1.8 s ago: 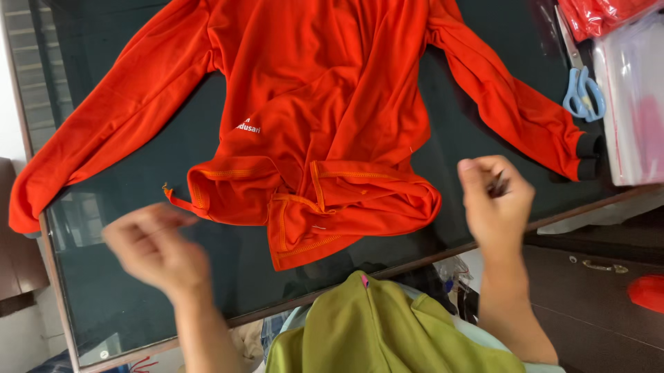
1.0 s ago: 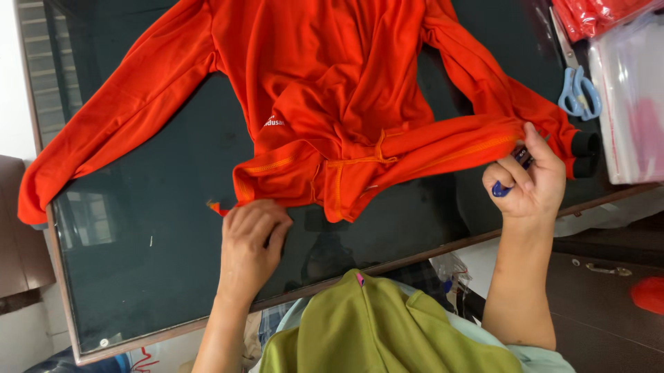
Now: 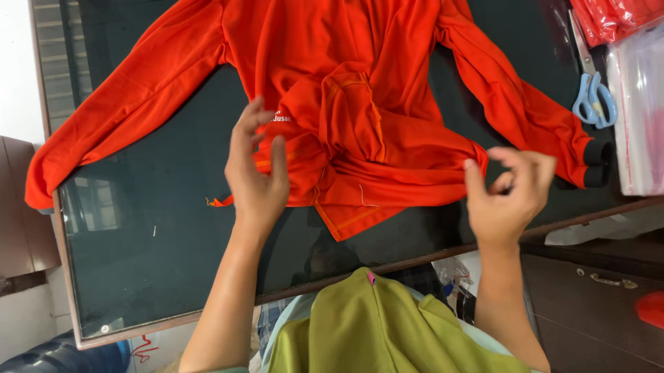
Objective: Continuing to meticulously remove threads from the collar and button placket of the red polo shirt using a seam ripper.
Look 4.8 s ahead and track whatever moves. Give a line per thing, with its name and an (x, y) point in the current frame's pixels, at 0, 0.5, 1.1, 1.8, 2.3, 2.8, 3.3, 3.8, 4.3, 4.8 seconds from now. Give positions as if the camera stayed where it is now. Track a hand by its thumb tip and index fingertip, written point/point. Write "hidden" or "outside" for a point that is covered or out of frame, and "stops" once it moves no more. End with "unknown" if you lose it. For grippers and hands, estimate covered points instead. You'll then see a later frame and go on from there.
red long-sleeved polo shirt: (340, 83) (333, 85) (325, 88) (339, 88) (338, 85) (335, 77) (336, 75) (333, 76) (336, 77) (336, 82)
small dark blue thread snips: (505, 186) (423, 201) (484, 206) (586, 214) (372, 284) (460, 220) (461, 216) (463, 216) (476, 214) (497, 199)
left hand: (276, 144)/(273, 124) (274, 209)/(279, 201) (183, 215)/(184, 203) (121, 221)/(119, 241) (218, 177)/(252, 145) (261, 170)/(256, 155) (259, 161)/(254, 172) (274, 176)/(272, 171) (265, 169)/(274, 167) (265, 201)/(268, 193)
right hand: (473, 165)/(490, 159) (394, 200)/(393, 205) (565, 245)/(570, 251) (582, 200)/(587, 213) (373, 285)/(357, 281) (452, 172)/(453, 201) (453, 174)/(453, 205) (453, 180)/(452, 188) (467, 184)/(469, 190) (468, 200)/(469, 197)

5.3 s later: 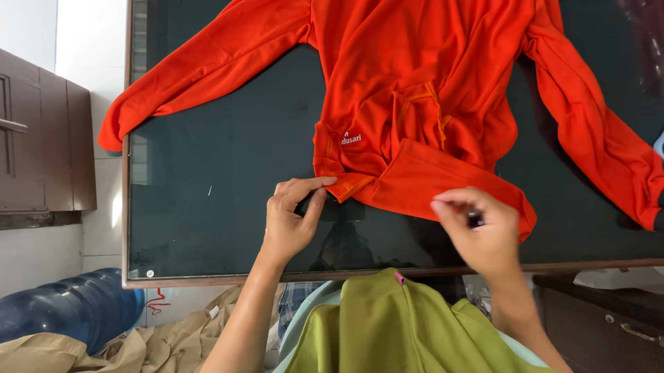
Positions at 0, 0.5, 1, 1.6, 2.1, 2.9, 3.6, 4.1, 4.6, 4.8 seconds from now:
red long-sleeved polo shirt: (415, 75) (413, 74) (415, 76) (420, 77) (419, 78) (419, 78) (419, 78) (421, 77) (425, 76) (429, 75)
small dark blue thread snips: (474, 219) (379, 200) (362, 201) (388, 202) (376, 225) (365, 209) (368, 209) (367, 208) (385, 212) (515, 203)
left hand: (324, 195)/(335, 187) (348, 199)/(343, 191) (334, 195)/(336, 200) (323, 200)/(327, 212) (352, 207)/(343, 195) (340, 207)/(343, 209) (343, 217)/(343, 217) (344, 217)/(344, 217) (323, 218)/(332, 222) (128, 234)/(148, 238)
right hand: (434, 208)/(439, 203) (372, 213)/(370, 197) (356, 211)/(361, 198) (369, 207)/(379, 200) (366, 236)/(368, 225) (358, 214)/(365, 212) (359, 215)/(365, 211) (361, 213)/(367, 211) (367, 213)/(376, 217) (497, 179)/(499, 198)

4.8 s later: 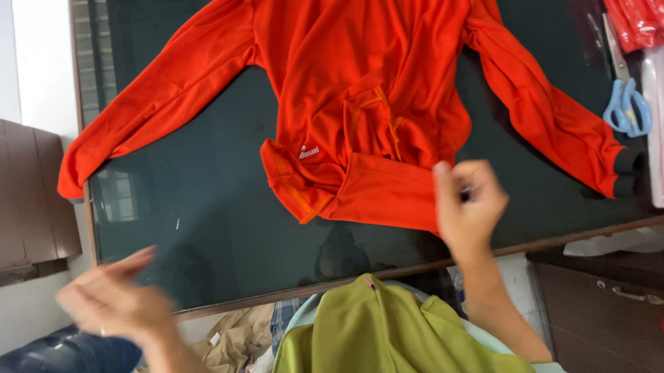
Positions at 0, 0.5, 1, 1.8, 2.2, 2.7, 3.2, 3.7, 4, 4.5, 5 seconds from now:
red long-sleeved polo shirt: (365, 81) (375, 84) (380, 86) (359, 94) (356, 95) (355, 93) (356, 93) (352, 93) (351, 93) (366, 93) (380, 115)
small dark blue thread snips: (466, 193) (396, 253) (418, 227) (454, 257) (493, 186) (498, 161) (560, 229) (365, 236) (366, 237) (414, 269) (428, 179)
left hand: (85, 282)/(111, 282) (248, 184)/(212, 154) (352, 198)/(372, 185) (214, 234)/(242, 222) (219, 232)/(246, 222) (298, 233)/(294, 217) (326, 237)/(322, 234) (308, 247)/(308, 253) (223, 253)/(254, 264) (312, 268)/(297, 223) (316, 264)/(344, 240)
right hand: (446, 172)/(451, 190) (408, 228)/(387, 230) (386, 234)/(399, 210) (441, 239)/(431, 249) (448, 185)/(449, 180) (468, 161)/(472, 163) (524, 221)/(531, 224) (347, 234)/(348, 236) (346, 249)/(348, 238) (390, 283)/(396, 286) (612, 298)/(594, 284)

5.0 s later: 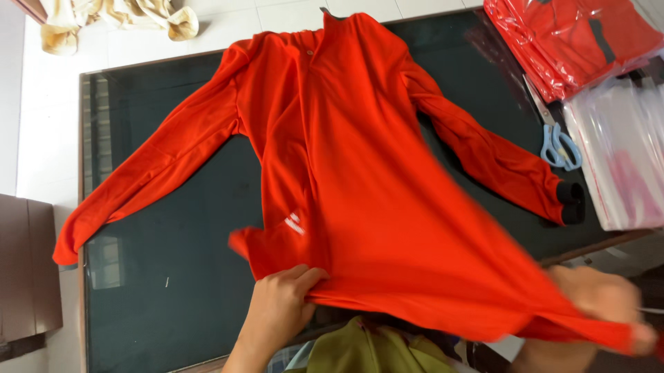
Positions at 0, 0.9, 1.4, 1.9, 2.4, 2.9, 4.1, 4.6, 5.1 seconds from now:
red long-sleeved polo shirt: (348, 171) (362, 157) (357, 148) (353, 149) (362, 148) (356, 145) (355, 151) (358, 154) (361, 156)
small dark blue thread snips: (391, 217) (400, 128) (392, 243) (408, 245) (549, 203) (539, 155) (528, 147) stops
large scissors with light blue handles: (550, 124) (550, 124) (550, 124) (550, 124) (550, 124) (550, 124) hidden (411, 223) (392, 231)
left hand: (303, 309)/(326, 283) (331, 275)/(340, 270) (288, 225)/(296, 205) (307, 240)/(292, 208) (315, 224)/(322, 237) (291, 264)/(301, 253) (312, 245)/(328, 239) (382, 289)/(373, 261) (382, 301)/(372, 263)
right hand: (576, 318)/(559, 306) (381, 135)/(393, 125) (374, 254)/(378, 239) (383, 255)/(384, 236) (535, 208)/(547, 193) (524, 165)/(534, 153) unknown

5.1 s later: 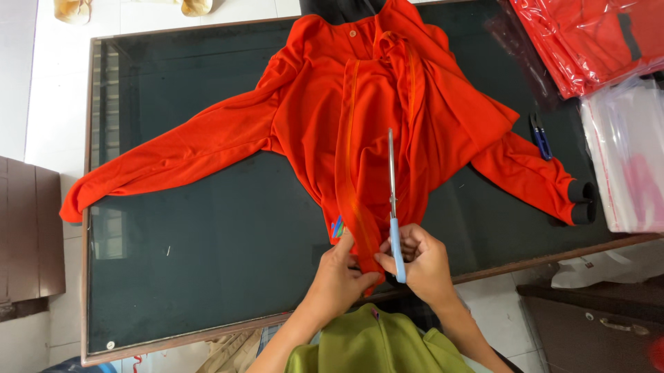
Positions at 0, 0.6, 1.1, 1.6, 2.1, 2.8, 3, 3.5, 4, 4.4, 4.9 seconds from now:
large scissors with light blue handles: (394, 212) (388, 217) (447, 217) (437, 311) (435, 313) (428, 310) stops
left hand: (379, 281)/(372, 242) (385, 283)/(372, 226) (375, 262)/(369, 250) (380, 269)/(372, 225) (379, 270)/(385, 259) (378, 272)/(385, 267) (380, 275)/(385, 275) (385, 280)/(389, 282) (383, 277)/(389, 277) (386, 282)/(392, 273) (391, 288)/(395, 268)
right hand: (377, 264)/(392, 251) (381, 270)/(395, 257) (428, 275)/(440, 255) (437, 347)/(453, 342) (443, 347)/(453, 346) (459, 342)/(451, 341) (450, 340)/(451, 343) (437, 347)/(448, 348) (438, 343)/(444, 348) (451, 337)/(447, 348) (447, 338)/(449, 345)

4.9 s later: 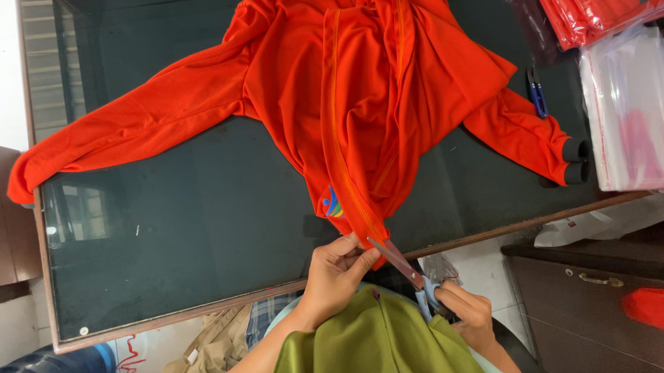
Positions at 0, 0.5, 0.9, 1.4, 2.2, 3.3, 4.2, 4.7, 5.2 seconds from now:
large scissors with light blue handles: (417, 280) (417, 279) (418, 278) (415, 281) (413, 274) (412, 271) stops
left hand: (378, 258)/(383, 237) (383, 259)/(388, 244) (383, 258)/(389, 250) (378, 250)/(390, 243) (388, 255)/(395, 249) (389, 253)/(394, 250) (387, 242)/(394, 244) (386, 238)/(392, 240) (388, 232)/(389, 243)
right hand: (437, 304)/(439, 311) (453, 306)/(438, 310) (419, 302)/(433, 312) (444, 304)/(434, 309) (412, 299)/(429, 310) (424, 305)/(430, 304) (431, 292)/(428, 303) (407, 294)/(424, 311) (432, 294)/(425, 305)

